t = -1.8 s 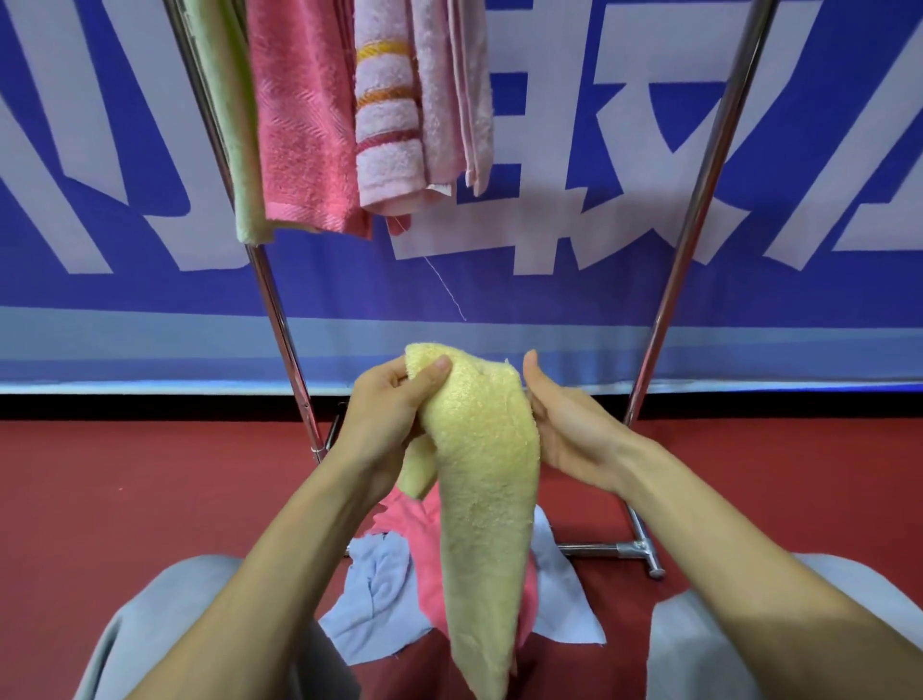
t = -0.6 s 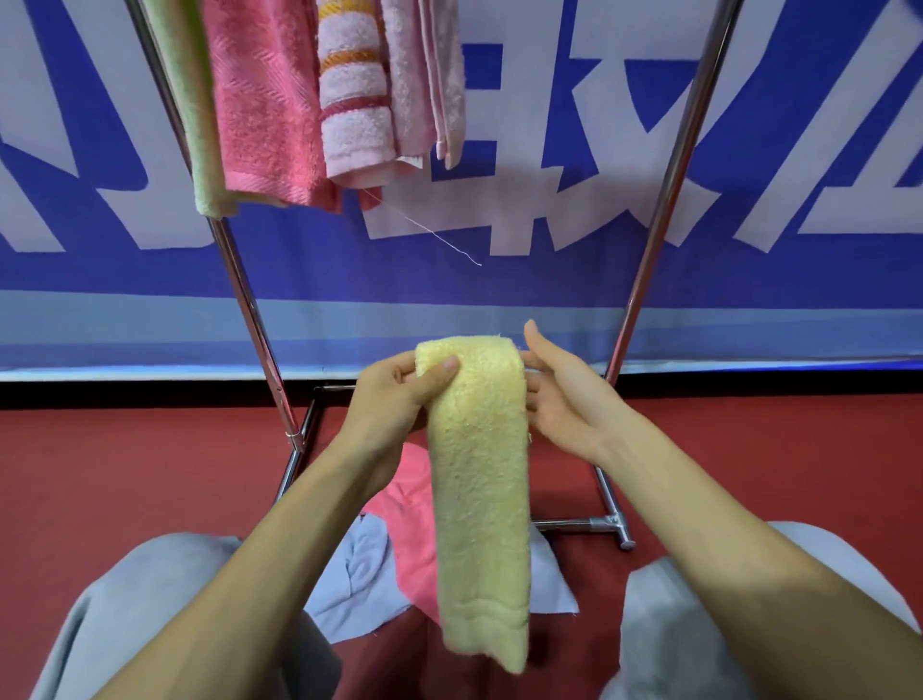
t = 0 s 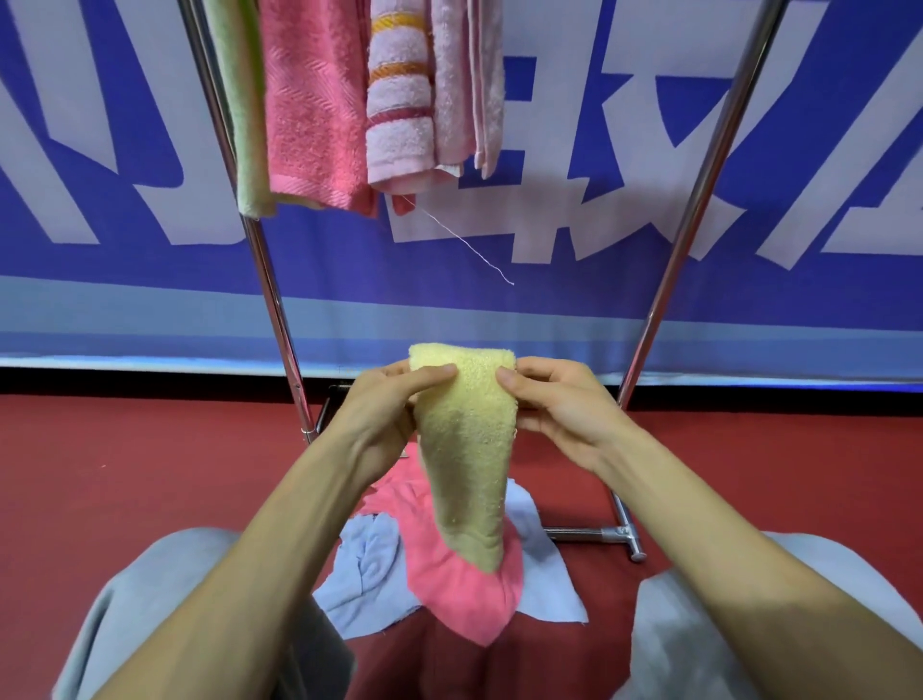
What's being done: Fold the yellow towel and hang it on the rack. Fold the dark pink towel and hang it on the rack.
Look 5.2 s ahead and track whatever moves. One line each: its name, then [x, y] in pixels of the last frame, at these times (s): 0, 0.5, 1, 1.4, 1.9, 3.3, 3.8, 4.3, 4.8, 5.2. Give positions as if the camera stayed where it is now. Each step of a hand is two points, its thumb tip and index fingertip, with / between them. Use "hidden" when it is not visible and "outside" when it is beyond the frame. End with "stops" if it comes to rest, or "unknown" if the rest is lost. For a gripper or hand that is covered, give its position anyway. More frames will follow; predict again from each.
yellow towel: [466, 440] [501, 483] [507, 429] [544, 307] [593, 112] outside [505, 6] [508, 105] stops
left hand: [457, 372]/[457, 372] [490, 374]/[495, 381] [542, 327]/[547, 326] [647, 65]/[664, 21] outside outside outside outside [439, 398]/[448, 396] [416, 534]/[431, 538]
right hand: [493, 376]/[486, 379] [527, 351]/[536, 379] [603, 311]/[635, 356] [662, 78]/[628, 144] outside outside outside outside [501, 370]/[498, 369] [512, 507]/[509, 514]

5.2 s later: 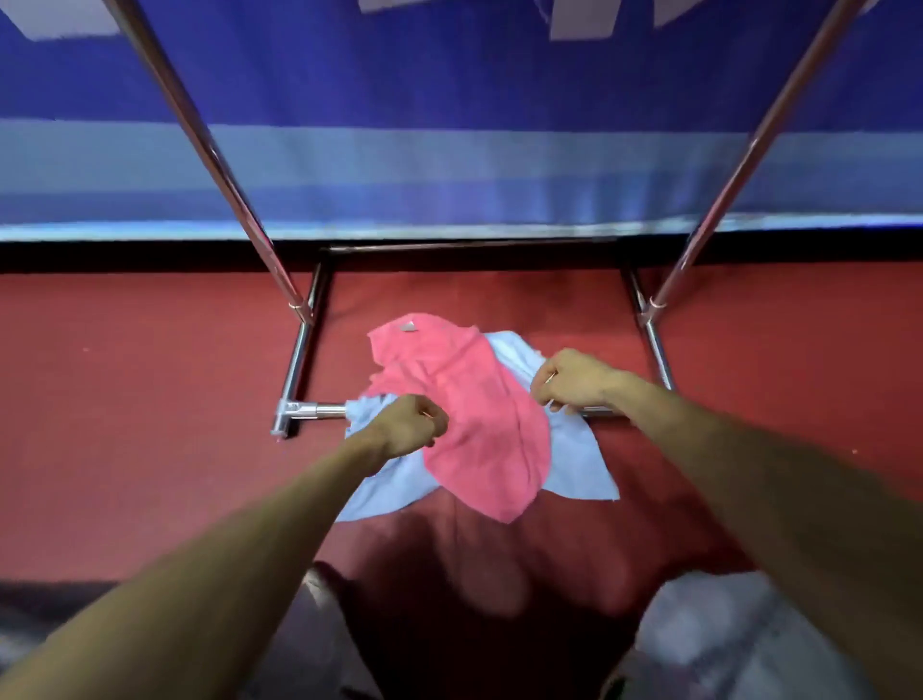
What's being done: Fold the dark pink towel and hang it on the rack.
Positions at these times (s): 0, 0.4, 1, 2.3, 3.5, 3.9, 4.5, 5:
dark pink towel: [469, 411] [470, 408] [468, 395] [526, 434] [564, 448] [522, 463] [445, 351] [461, 375]
left hand: [427, 430]/[444, 435] [467, 475]/[452, 468] [451, 387]/[445, 369] [482, 179]/[510, 208] [537, 326]/[544, 267] [522, 197]/[527, 248] [242, 80]/[253, 144] [396, 199]/[386, 168]
right hand: [543, 396]/[539, 404] [538, 474]/[542, 474] [512, 393]/[522, 391] [530, 279]/[522, 223] [517, 218]/[506, 235] [550, 310]/[551, 259] [603, 290]/[602, 293] [600, 213]/[559, 217]

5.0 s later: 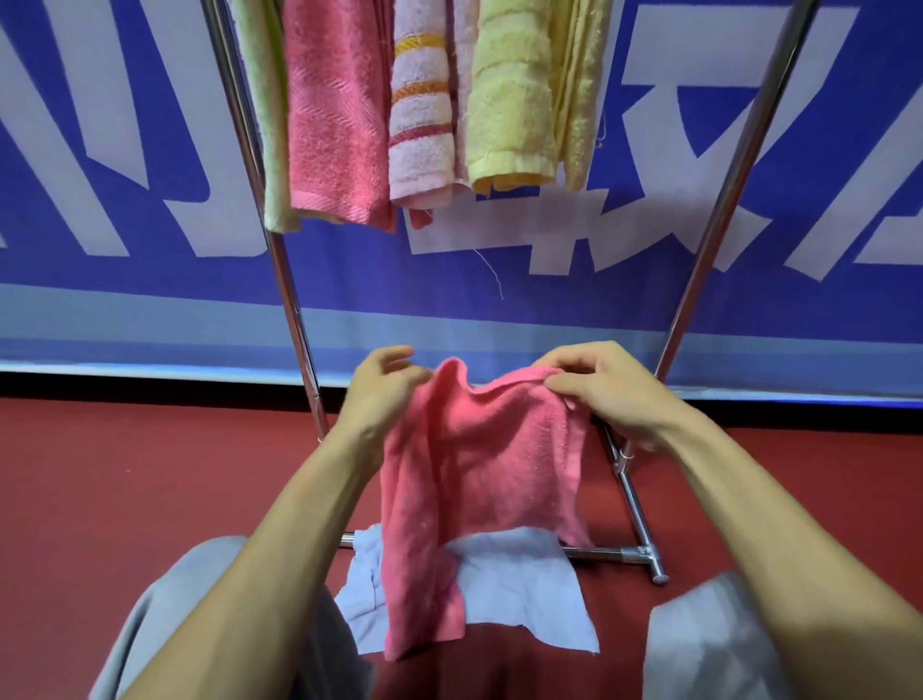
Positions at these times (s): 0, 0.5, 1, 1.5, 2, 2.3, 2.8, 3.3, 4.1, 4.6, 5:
dark pink towel: [469, 476] [519, 546] [494, 520] [487, 512] [422, 479] [429, 487] [479, 505] [510, 521] [474, 482] [453, 473] [479, 410]
left hand: [435, 373]/[430, 355] [505, 390]/[506, 398] [512, 401]/[505, 375] [460, 334]/[471, 342] [299, 318]/[311, 333] [303, 333]/[305, 345] [439, 356]/[446, 361] [506, 383]/[512, 384] [441, 345]/[449, 356] [387, 333]/[396, 334] [399, 221]/[404, 222]
right hand: [549, 388]/[525, 389] [542, 422]/[539, 393] [521, 377]/[519, 380] [514, 455]/[529, 448] [534, 469]/[548, 466] [523, 434]/[520, 426] [523, 397]/[534, 396] [508, 380]/[521, 384] [503, 409]/[515, 414] [536, 370]/[535, 374] [591, 222]/[595, 220]

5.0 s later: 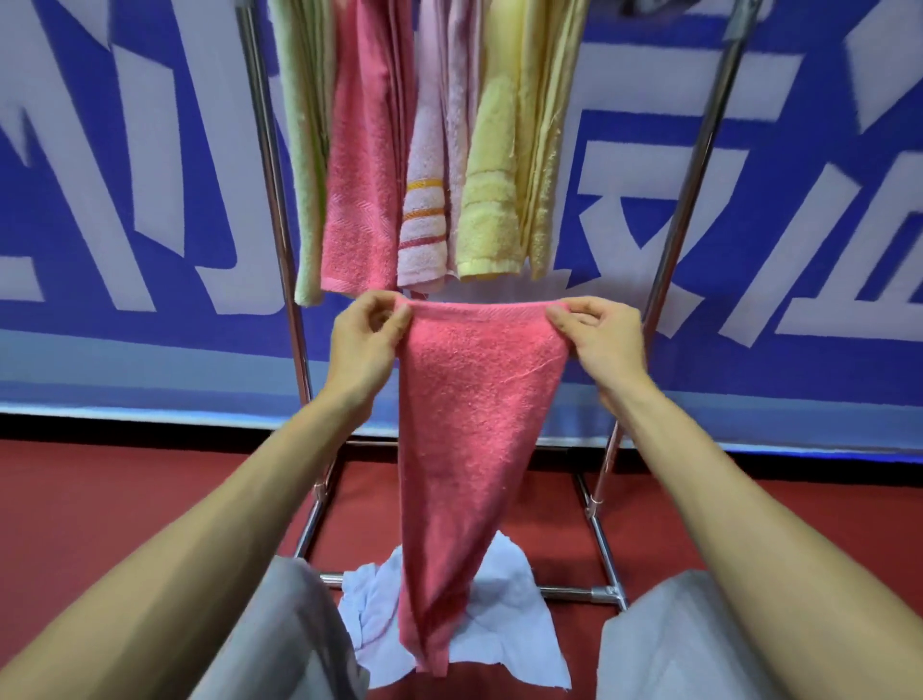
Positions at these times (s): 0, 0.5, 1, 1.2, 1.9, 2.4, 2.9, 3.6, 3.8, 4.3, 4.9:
dark pink towel: [461, 447] [487, 298] [499, 259] [480, 307] [468, 541] [456, 555] [466, 563] [471, 549] [472, 551] [493, 517] [511, 307]
left hand: [406, 306]/[411, 309] outside outside [399, 22]/[407, 24] [442, 396]/[444, 399] [465, 421]/[462, 421] [452, 480]/[482, 430] [480, 455]/[451, 389] [490, 453]/[485, 433] [512, 349]/[517, 350] outside/[513, 14]
right hand: [544, 310]/[547, 309] [601, 5]/[607, 10] outside [600, 33]/[598, 31] [509, 407]/[508, 409] [480, 425]/[474, 426] [480, 434]/[480, 438] [506, 435]/[489, 432] [515, 428]/[496, 425] [539, 357]/[518, 366] [566, 50]/[555, 50]

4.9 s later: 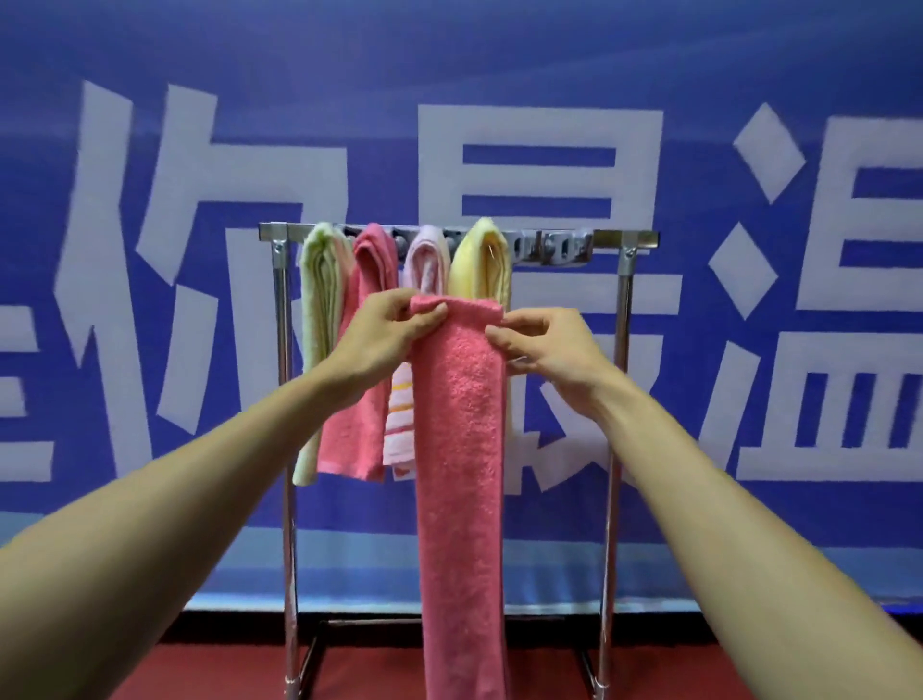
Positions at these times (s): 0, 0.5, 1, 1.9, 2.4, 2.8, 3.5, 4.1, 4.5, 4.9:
dark pink towel: [461, 498] [433, 441] [413, 463] [464, 534] [457, 598] [467, 674] outside [486, 679] [483, 699] outside
left hand: [443, 305]/[449, 317] [434, 233]/[437, 252] [427, 245]/[427, 273] [381, 355]/[395, 364] [444, 474]/[447, 490] [453, 566]/[457, 564] [409, 574]/[415, 579] [469, 655]/[478, 645] [467, 627]/[482, 616] [443, 599]/[456, 596]
right hand: [484, 331]/[479, 328] [511, 233]/[493, 256] [442, 335]/[440, 342] [459, 394]/[457, 384] [472, 449]/[476, 448] [490, 544]/[486, 542] [458, 588]/[441, 608] [496, 569]/[492, 554] [518, 578]/[513, 576] [494, 577]/[450, 621]

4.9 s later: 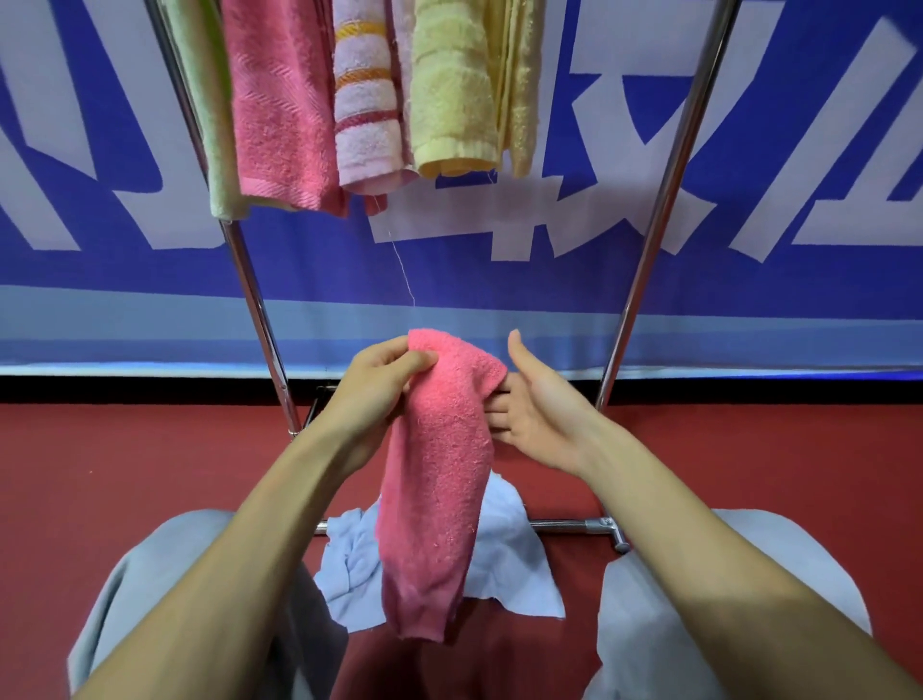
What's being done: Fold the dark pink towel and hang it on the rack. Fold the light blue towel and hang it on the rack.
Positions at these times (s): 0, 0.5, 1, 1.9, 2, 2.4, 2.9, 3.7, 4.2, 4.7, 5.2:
dark pink towel: [436, 476] [438, 480] [462, 461] [535, 442] [551, 425] [571, 350] [616, 76] outside outside outside outside
left hand: [438, 358]/[456, 354] [408, 366]/[412, 367] [448, 356]/[456, 370] [529, 334]/[542, 339] [538, 309]/[554, 308] [606, 167]/[636, 169] outside/[618, 2] outside outside outside [527, 158]/[544, 164]
right hand: [505, 334]/[448, 382] [456, 398]/[442, 402] [476, 361]/[489, 339] [604, 329]/[610, 322] [614, 321]/[621, 322] [604, 199]/[578, 206] outside outside outside outside [592, 187]/[583, 193]

